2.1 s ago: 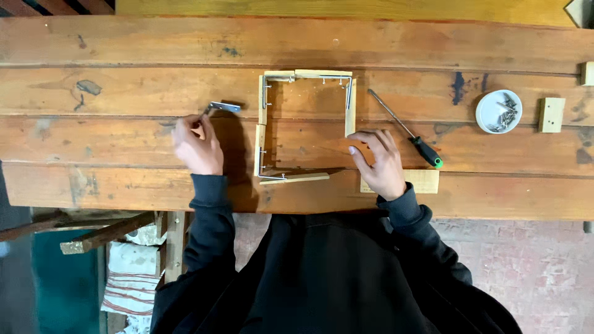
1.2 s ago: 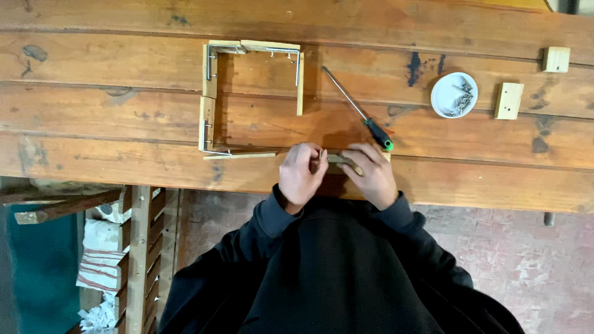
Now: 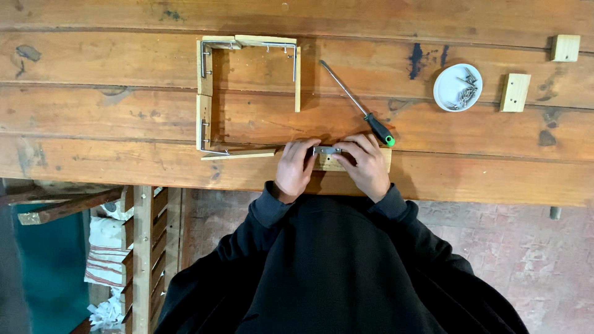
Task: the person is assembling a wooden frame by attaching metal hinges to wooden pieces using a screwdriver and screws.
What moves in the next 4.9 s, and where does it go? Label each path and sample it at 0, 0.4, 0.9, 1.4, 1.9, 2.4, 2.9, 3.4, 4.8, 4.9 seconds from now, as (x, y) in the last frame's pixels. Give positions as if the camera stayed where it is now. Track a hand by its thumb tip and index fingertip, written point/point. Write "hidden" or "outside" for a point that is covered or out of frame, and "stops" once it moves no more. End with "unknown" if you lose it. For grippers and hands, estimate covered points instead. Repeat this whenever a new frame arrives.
small silver screw: hidden hidden hidden hidden hidden (461, 105) (393, 118) (325, 132) (347, 146) (348, 146)
left hand: (314, 153)/(318, 140) (314, 153)/(318, 139) (322, 155)/(319, 134) (369, 172)/(375, 163) (416, 161)/(415, 162) (354, 179)/(345, 183) (313, 163)/(301, 141) (316, 155)/(309, 125) (319, 153)/(314, 127) (317, 154)/(315, 128)
right hand: (333, 154)/(334, 146) (334, 153)/(334, 146) (336, 152)/(338, 144) (408, 139)/(409, 138) (455, 104)/(460, 104) (452, 102)/(458, 102) (354, 152)/(351, 149) (332, 146)/(329, 141) (353, 148)/(355, 145) (353, 149)/(356, 145)

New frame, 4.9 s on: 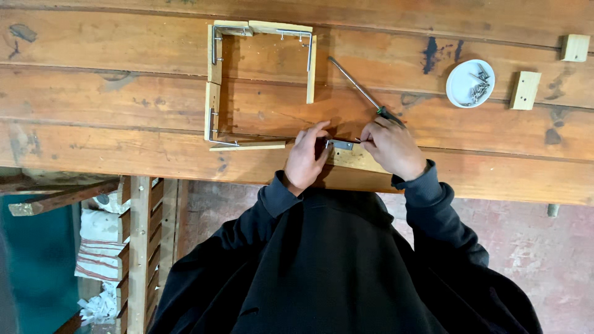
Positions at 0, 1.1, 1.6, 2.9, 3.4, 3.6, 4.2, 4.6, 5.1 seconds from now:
black and green screwdriver: (370, 99) (370, 99) (370, 99) (404, 145) (380, 146) (378, 145) (345, 144) hidden hidden
long flat wooden piece with holes: (361, 159) (362, 159) (362, 159) (362, 159) (361, 160) (361, 160) (338, 158) (333, 160) hidden
small silver screw: (358, 140) (329, 144) (327, 144) (330, 144) (330, 144) (329, 144) (328, 145) (328, 145) hidden
left hand: (327, 147)/(327, 121) (328, 150)/(330, 138) stops
right hand: (364, 143)/(366, 140) (335, 144)/(331, 140) (332, 146)/(336, 141) (432, 141)/(428, 142) (405, 142)/(400, 141) (405, 139)/(400, 140) (368, 155)/(357, 159) (356, 134)/(350, 139) (350, 163)/(330, 164)

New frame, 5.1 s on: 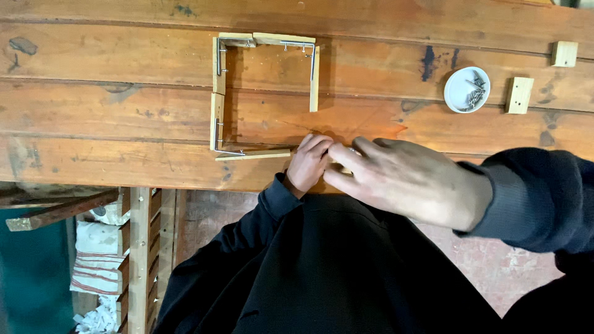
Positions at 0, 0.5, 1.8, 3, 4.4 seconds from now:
right hand: (360, 170)/(341, 172) (360, 147)/(354, 155) (356, 151)/(359, 155) (370, 141)/(349, 149) (362, 150)/(337, 143)

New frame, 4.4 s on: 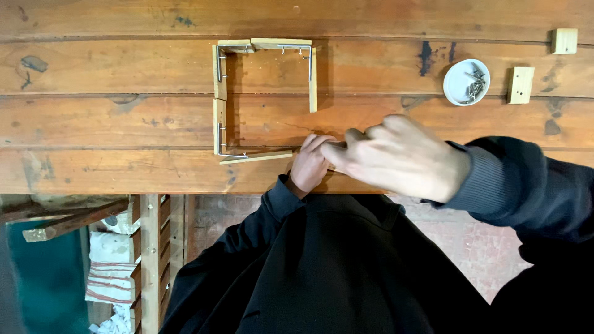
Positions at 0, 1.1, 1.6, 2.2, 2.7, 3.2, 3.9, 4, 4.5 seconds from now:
metal L-shaped bracket: hidden (343, 155) (342, 154) (368, 155) (368, 155) (368, 155) (341, 155) stops
long flat wooden piece with holes: hidden (365, 165) (366, 166) (394, 166) (394, 166) (394, 166) (359, 168) stops
small silver screw: hidden (336, 154) (335, 155) (347, 154) (360, 154) hidden hidden hidden hidden
small silver screw: hidden hidden hidden hidden hidden (462, 108) (354, 153) stops
left hand: (330, 152)/(335, 147) (337, 160)/(340, 150) (338, 162)/(341, 148) (413, 168)/(419, 153) (439, 158)/(444, 152) (380, 166)/(381, 151) (340, 180)/(327, 142) (335, 179)/(328, 140) (337, 175)/(331, 135)
right hand: (359, 147)/(334, 141) (392, 141)/(404, 131) (391, 143)/(404, 133) (445, 136)/(448, 131) (474, 97)/(483, 93) (464, 108)/(468, 107) (358, 154)/(358, 151) stops

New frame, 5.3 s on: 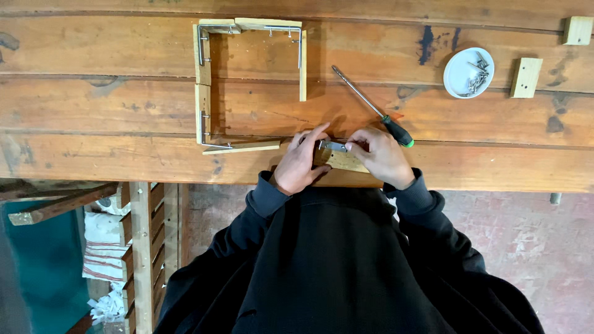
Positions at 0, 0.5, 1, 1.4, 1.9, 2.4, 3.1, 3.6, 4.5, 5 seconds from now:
black and green screwdriver: (375, 109) (375, 109) (375, 109) (375, 109) (375, 109) (375, 109) (375, 109) (375, 109) (392, 157) (373, 160)
left hand: (328, 167)/(327, 122) (332, 162)/(325, 121) (328, 148)/(328, 122) (326, 150)/(327, 122) (325, 151)/(327, 123) (336, 150)/(338, 139) (341, 149)/(338, 145) stops
right hand: (348, 145)/(349, 142) (350, 148)/(350, 144) (357, 148)/(358, 143) (350, 149)/(352, 145) (346, 148)/(348, 144) (345, 147)/(347, 143) (346, 146)/(347, 143) (385, 135)/(402, 120) (410, 147)/(425, 161) (412, 160)/(403, 165)

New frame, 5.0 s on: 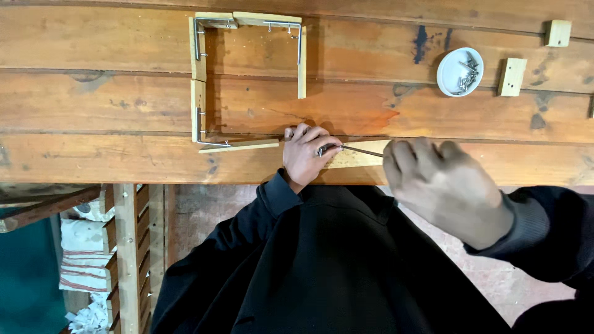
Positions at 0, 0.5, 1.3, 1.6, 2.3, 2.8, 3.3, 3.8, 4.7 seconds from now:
black and green screwdriver: (380, 155) (368, 155) (386, 153) (385, 151) (371, 159) (365, 151) (376, 158) (370, 156) (376, 160)
right hand: (420, 153)/(410, 158) (399, 164)/(391, 165) (415, 143)/(407, 149) (438, 134)/(426, 157) (421, 161)/(407, 170) (401, 146)/(407, 171) (402, 164)/(407, 173) (407, 153)/(398, 170) (415, 163)/(412, 170)

